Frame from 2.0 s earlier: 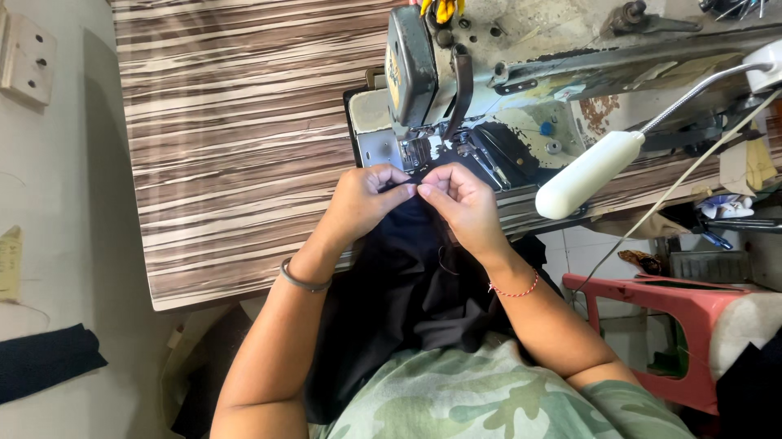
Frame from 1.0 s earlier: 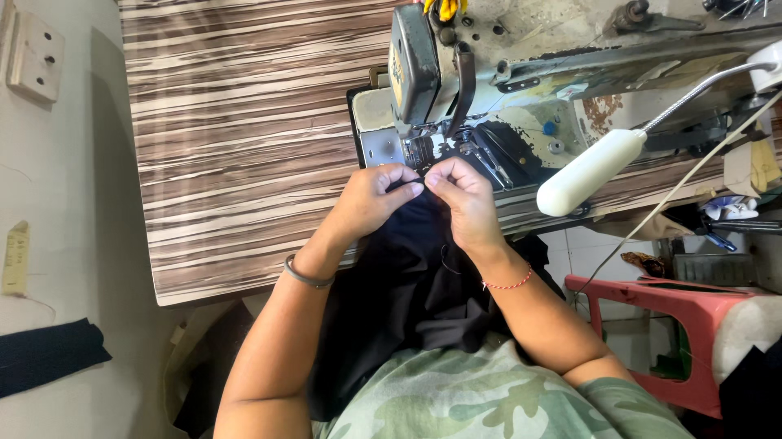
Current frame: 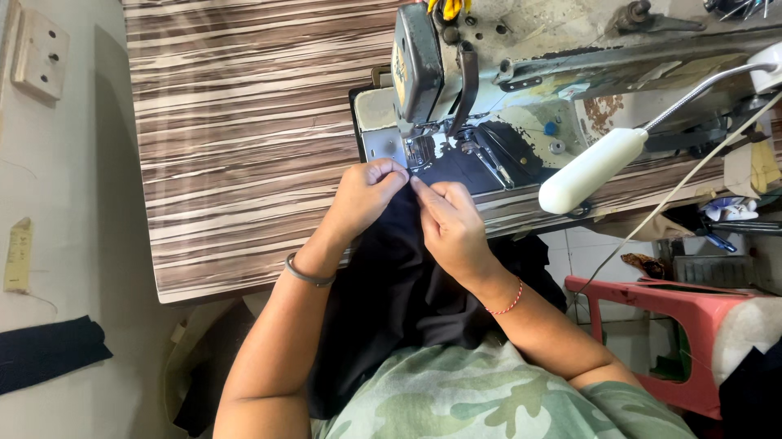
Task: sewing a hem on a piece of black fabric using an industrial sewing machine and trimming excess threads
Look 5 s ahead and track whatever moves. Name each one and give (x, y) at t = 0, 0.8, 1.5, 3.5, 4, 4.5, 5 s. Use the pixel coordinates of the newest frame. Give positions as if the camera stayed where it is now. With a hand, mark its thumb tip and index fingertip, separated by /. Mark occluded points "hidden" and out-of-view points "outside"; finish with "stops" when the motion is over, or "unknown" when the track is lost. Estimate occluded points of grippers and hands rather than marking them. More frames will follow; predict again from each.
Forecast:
black fabric piece: (403, 283) (390, 292) (379, 284) (374, 265) stops
left hand: (402, 170)/(410, 175) (423, 190)/(406, 171) (426, 214)/(420, 176) (424, 207)/(414, 165) stops
right hand: (427, 194)/(413, 185) (430, 219)/(421, 183) (419, 222)/(421, 196) unknown

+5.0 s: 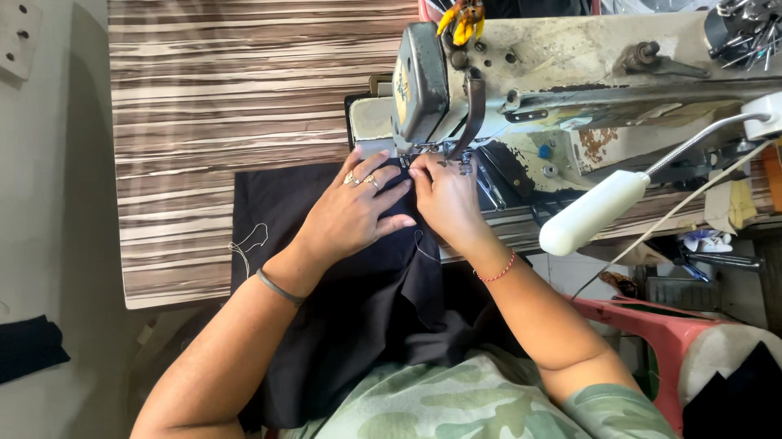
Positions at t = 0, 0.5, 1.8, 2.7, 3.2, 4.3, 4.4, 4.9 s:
black fabric piece: (357, 280) (355, 281) (351, 273) (355, 286) (359, 300) (353, 297) (355, 297) (361, 295)
left hand: (413, 223)/(407, 185) (413, 225)/(407, 186) (408, 210)/(404, 174) (402, 237)/(400, 202) (416, 232)/(411, 229) (410, 240)/(416, 209) (411, 242)/(415, 212) (412, 261)/(416, 221)
right hand: (411, 172)/(416, 171) (430, 145)/(434, 144) (421, 156)/(428, 156) (432, 244)/(426, 222) (430, 247)/(426, 231) (428, 242)/(421, 232) (431, 240)/(422, 233) (430, 218)/(423, 213)

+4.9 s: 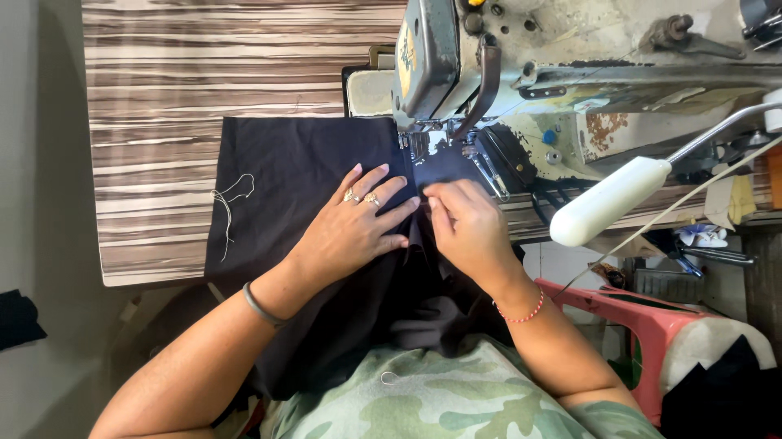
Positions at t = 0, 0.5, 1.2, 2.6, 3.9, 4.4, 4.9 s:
black fabric piece: (354, 278) (355, 276) (336, 252) (335, 231) (340, 238) (335, 259) (341, 281)
left hand: (408, 244)/(414, 202) (410, 245)/(411, 203) (405, 210)/(407, 171) (398, 181)/(403, 155) (393, 182)/(405, 160) (388, 212)/(399, 185) (385, 274)/(393, 230)
right hand: (430, 200)/(422, 194) (435, 180)/(412, 169) (435, 164)/(413, 149) (479, 181)/(455, 176) (750, 191)/(745, 194) unknown

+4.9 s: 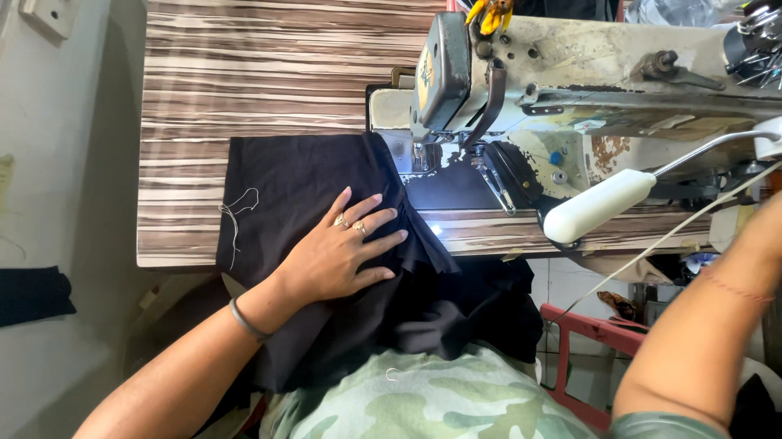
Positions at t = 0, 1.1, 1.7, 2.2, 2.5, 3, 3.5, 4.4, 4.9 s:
black fabric piece: (354, 274) (355, 261) (362, 268) (365, 273) (366, 273) (368, 276) (374, 288) (374, 288) (363, 285)
small metal thread snips: (499, 190) (414, 193) (428, 197) (419, 188) (417, 191) (419, 197) (519, 212) stops
left hand: (394, 274)/(405, 234) (398, 197)/(416, 176) (386, 198)/(394, 175) (385, 198)/(384, 190) (388, 197)/(387, 189) (389, 212)/(388, 204) (412, 180)/(405, 149) (453, 180)/(445, 146) (464, 228)/(434, 212)
right hand: (732, 190)/(716, 190) (423, 204)/(430, 206) (423, 208)/(434, 196) (422, 201)/(419, 195) (424, 195)/(416, 186) (430, 190)/(431, 179) (419, 151)/(440, 150) (419, 167)/(422, 164) (432, 161)/(423, 161)

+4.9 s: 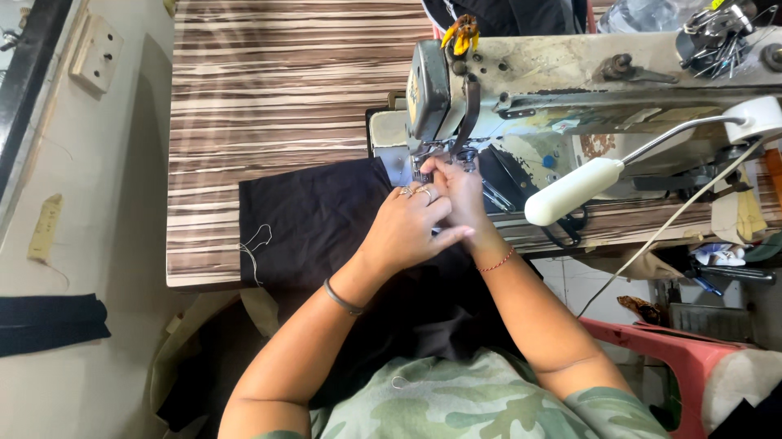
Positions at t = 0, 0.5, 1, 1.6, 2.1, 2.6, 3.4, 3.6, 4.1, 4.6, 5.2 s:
black fabric piece: (373, 280) (377, 275) (377, 280) (378, 283) (380, 282) (380, 280) (376, 281) (386, 289) (398, 282) stops
small metal thread snips: (499, 198) (499, 198) (499, 198) (499, 198) (473, 175) (415, 189) (433, 190) (454, 219) (476, 213) (531, 173) (477, 224)
left hand: (465, 229)/(436, 216) (398, 171)/(369, 181) (386, 175)/(381, 178) (402, 187)/(394, 162) (395, 169)/(383, 150) (397, 168)/(388, 153) (376, 162)/(365, 181) (413, 211)/(398, 211) (424, 212)/(425, 214) (428, 217)/(429, 219) (421, 204)/(422, 205)
right hand: (431, 171)/(423, 172) (481, 200)/(483, 192) (421, 268)/(426, 267) (428, 270)/(431, 269) (477, 188)/(481, 178) (418, 201)/(426, 207) (437, 201)/(443, 208) (438, 226)/(438, 215) (449, 213)/(445, 205) (501, 176)/(494, 183) (449, 224)/(446, 219)

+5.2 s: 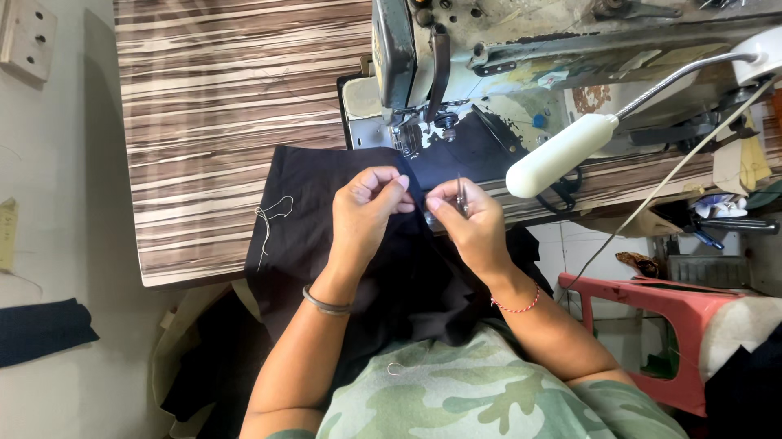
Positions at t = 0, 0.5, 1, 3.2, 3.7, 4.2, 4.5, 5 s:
black fabric piece: (385, 266) (376, 259) (394, 260) (727, 295) (540, 295) (294, 232) (309, 243) (297, 233)
small metal thread snips: (462, 198) (467, 176) (468, 174) (468, 174) (468, 174) hidden hidden hidden
left hand: (401, 179)/(403, 180) (363, 157)/(365, 158) (402, 179)/(398, 166) unknown
right hand: (433, 198)/(431, 193) (458, 183)/(464, 170) (404, 208)/(409, 210) outside (586, 292)/(566, 273) (431, 166)/(433, 176) (436, 163)/(440, 160) (448, 147)/(459, 128)

